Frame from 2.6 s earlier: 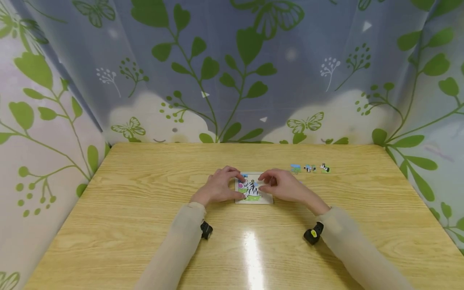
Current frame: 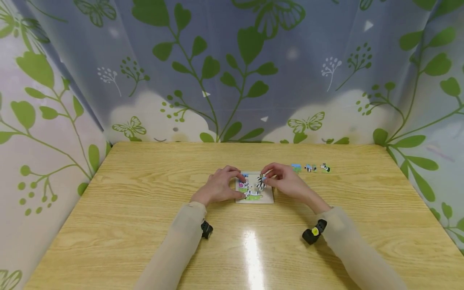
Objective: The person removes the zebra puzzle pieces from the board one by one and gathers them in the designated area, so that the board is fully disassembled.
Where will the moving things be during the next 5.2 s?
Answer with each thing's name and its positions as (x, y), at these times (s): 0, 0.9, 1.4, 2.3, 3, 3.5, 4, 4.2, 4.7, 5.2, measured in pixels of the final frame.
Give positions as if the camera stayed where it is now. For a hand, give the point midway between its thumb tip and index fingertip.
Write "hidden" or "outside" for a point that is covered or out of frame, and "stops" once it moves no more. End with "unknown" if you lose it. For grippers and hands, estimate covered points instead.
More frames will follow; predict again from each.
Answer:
zebra-striped body puzzle piece: (261, 183) (296, 183) (312, 184) stops
right hand: (261, 176) (295, 175) (310, 176) (314, 175) (286, 181) (269, 184) (257, 188) (256, 189) stops

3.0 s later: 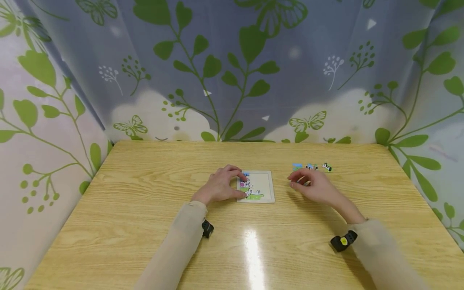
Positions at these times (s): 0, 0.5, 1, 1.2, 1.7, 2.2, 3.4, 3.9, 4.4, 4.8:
puzzle piece with zebra legs and grass: (256, 196) (256, 196) (256, 196) (256, 196) (256, 196) (254, 196) (268, 189) (294, 186) (315, 184) (330, 184)
left hand: (246, 186) (246, 186) (246, 186) (246, 186) (246, 186) (246, 186) (245, 184) (243, 177) stops
right hand: (287, 180) (270, 183) (258, 187) (257, 188) (257, 191) (258, 191) (272, 184) (298, 182) (318, 181) (330, 179)

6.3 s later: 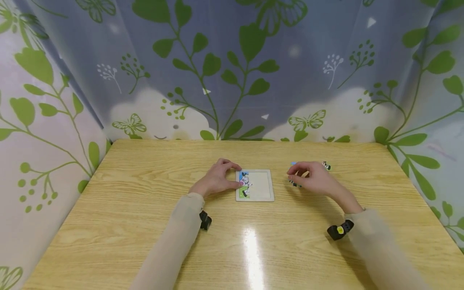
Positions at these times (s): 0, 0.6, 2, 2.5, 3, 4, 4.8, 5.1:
right hand: (286, 175) (259, 178) (247, 178) stops

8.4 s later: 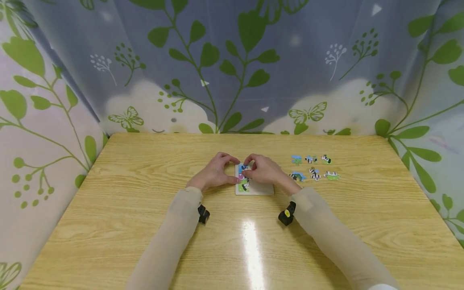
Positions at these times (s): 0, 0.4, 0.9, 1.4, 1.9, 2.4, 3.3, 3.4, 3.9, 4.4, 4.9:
blue puzzle piece with zebra ears: (243, 168) (243, 168) (243, 168) (242, 167) (244, 168) (254, 162) (301, 193) stops
right hand: (243, 169) (244, 170) (245, 172) (245, 171) (245, 166) (257, 160) (300, 187) (299, 187) (280, 179) (251, 175) (247, 176)

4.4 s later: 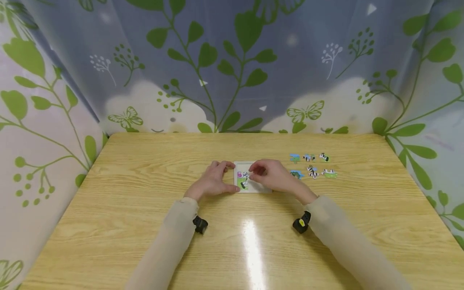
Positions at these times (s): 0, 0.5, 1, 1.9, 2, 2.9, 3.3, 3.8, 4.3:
puzzle piece with pink zebra muzzle: (242, 175) (242, 175) (242, 174) (263, 171) (268, 172) (311, 188) (316, 190) stops
right hand: (250, 174) (246, 174) (247, 172) (266, 169) (272, 169) (311, 182) (315, 185) (296, 179) (254, 178)

